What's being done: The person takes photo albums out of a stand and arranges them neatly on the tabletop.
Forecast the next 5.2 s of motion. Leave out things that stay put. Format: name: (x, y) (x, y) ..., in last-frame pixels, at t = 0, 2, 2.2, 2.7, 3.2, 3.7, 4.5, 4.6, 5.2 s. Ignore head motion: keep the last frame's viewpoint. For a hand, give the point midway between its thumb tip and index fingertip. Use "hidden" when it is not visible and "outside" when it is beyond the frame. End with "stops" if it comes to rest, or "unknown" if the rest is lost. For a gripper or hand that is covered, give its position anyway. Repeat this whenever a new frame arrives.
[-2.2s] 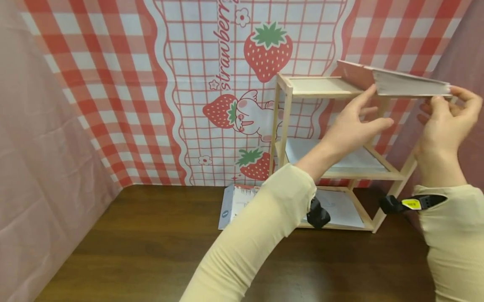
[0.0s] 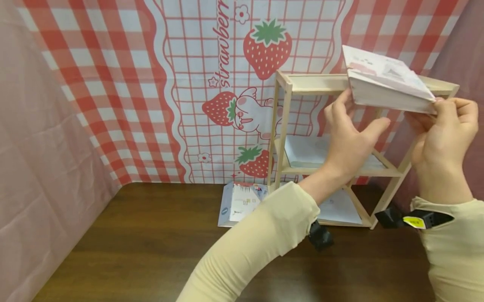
white and pink photo album with bedroom illustration: (386, 77) (379, 85) (375, 88) (363, 95) (347, 103) (333, 110) (309, 126) (306, 127) (285, 138)
left hand: (373, 103) (341, 110) (337, 114) (328, 119) (319, 125) (307, 130) (287, 147) (285, 149) (268, 157)

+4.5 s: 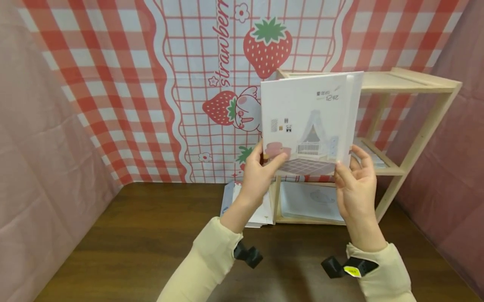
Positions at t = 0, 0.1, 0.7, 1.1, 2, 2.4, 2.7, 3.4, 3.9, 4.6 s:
white and pink photo album with bedroom illustration: (309, 125) (307, 126) (285, 137) (276, 141) (252, 157) (245, 161) (238, 166) (232, 170) (230, 174) (226, 177)
left hand: (288, 146) (286, 148) (269, 157) (261, 160) (241, 175) (234, 179) (227, 181) (220, 183) (217, 185) (211, 187)
right hand: (346, 153) (343, 154) (324, 164) (316, 168) (291, 180) (282, 183) (275, 185) (266, 189) (263, 192) (259, 195)

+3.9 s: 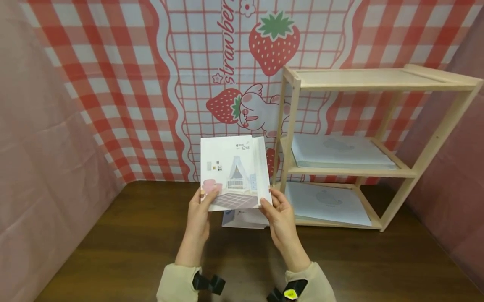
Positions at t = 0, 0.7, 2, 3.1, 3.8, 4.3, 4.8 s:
white and pink photo album with bedroom illustration: (234, 174) (230, 177) (218, 186) (207, 190) (205, 193) (204, 195) (203, 197)
left hand: (221, 185) (214, 187) (204, 192) (195, 194) (192, 197) stops
right hand: (268, 193) (263, 196) (250, 214) (242, 216) (237, 220) stops

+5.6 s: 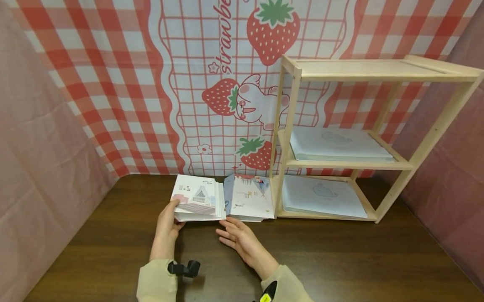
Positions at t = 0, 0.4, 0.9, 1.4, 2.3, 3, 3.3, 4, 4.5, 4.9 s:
left hand: (186, 200) (184, 200) (182, 202) (177, 205) (173, 190) (183, 183) (193, 182) (200, 181) (214, 182) (228, 185)
right hand: (231, 220) (230, 219) (231, 219) (232, 220) (242, 207) (255, 197) (262, 192) (277, 186) (294, 180) (307, 177)

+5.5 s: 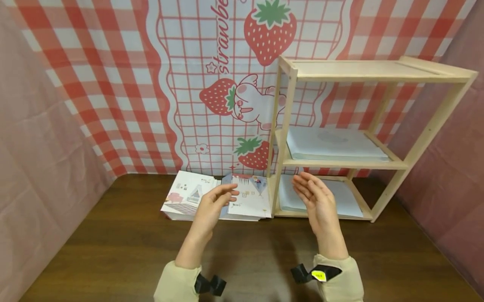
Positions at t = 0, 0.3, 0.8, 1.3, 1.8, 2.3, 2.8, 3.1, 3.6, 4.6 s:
left hand: (239, 189) (247, 190) (264, 185) (279, 182) (292, 179) (304, 175) (303, 167) (302, 164) (303, 162) (304, 166)
right hand: (309, 175) (317, 173) (334, 167) (346, 165) (359, 162) (374, 160) (389, 159) (393, 157) (393, 156) (387, 156)

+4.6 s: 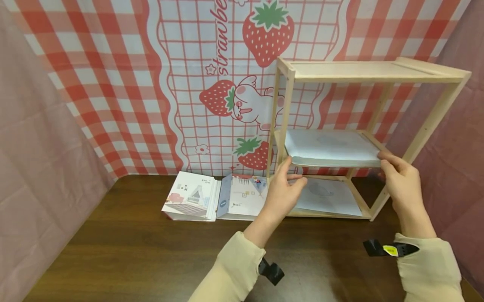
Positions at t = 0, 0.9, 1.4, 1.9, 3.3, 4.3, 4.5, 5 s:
pale blue photo album with whale drawing: (333, 147) (333, 148) (333, 149) (335, 153) (336, 155) (338, 158) stops
right hand: (384, 154) (386, 153) (386, 157) (387, 159) (386, 161) (386, 168) (387, 170) (389, 174)

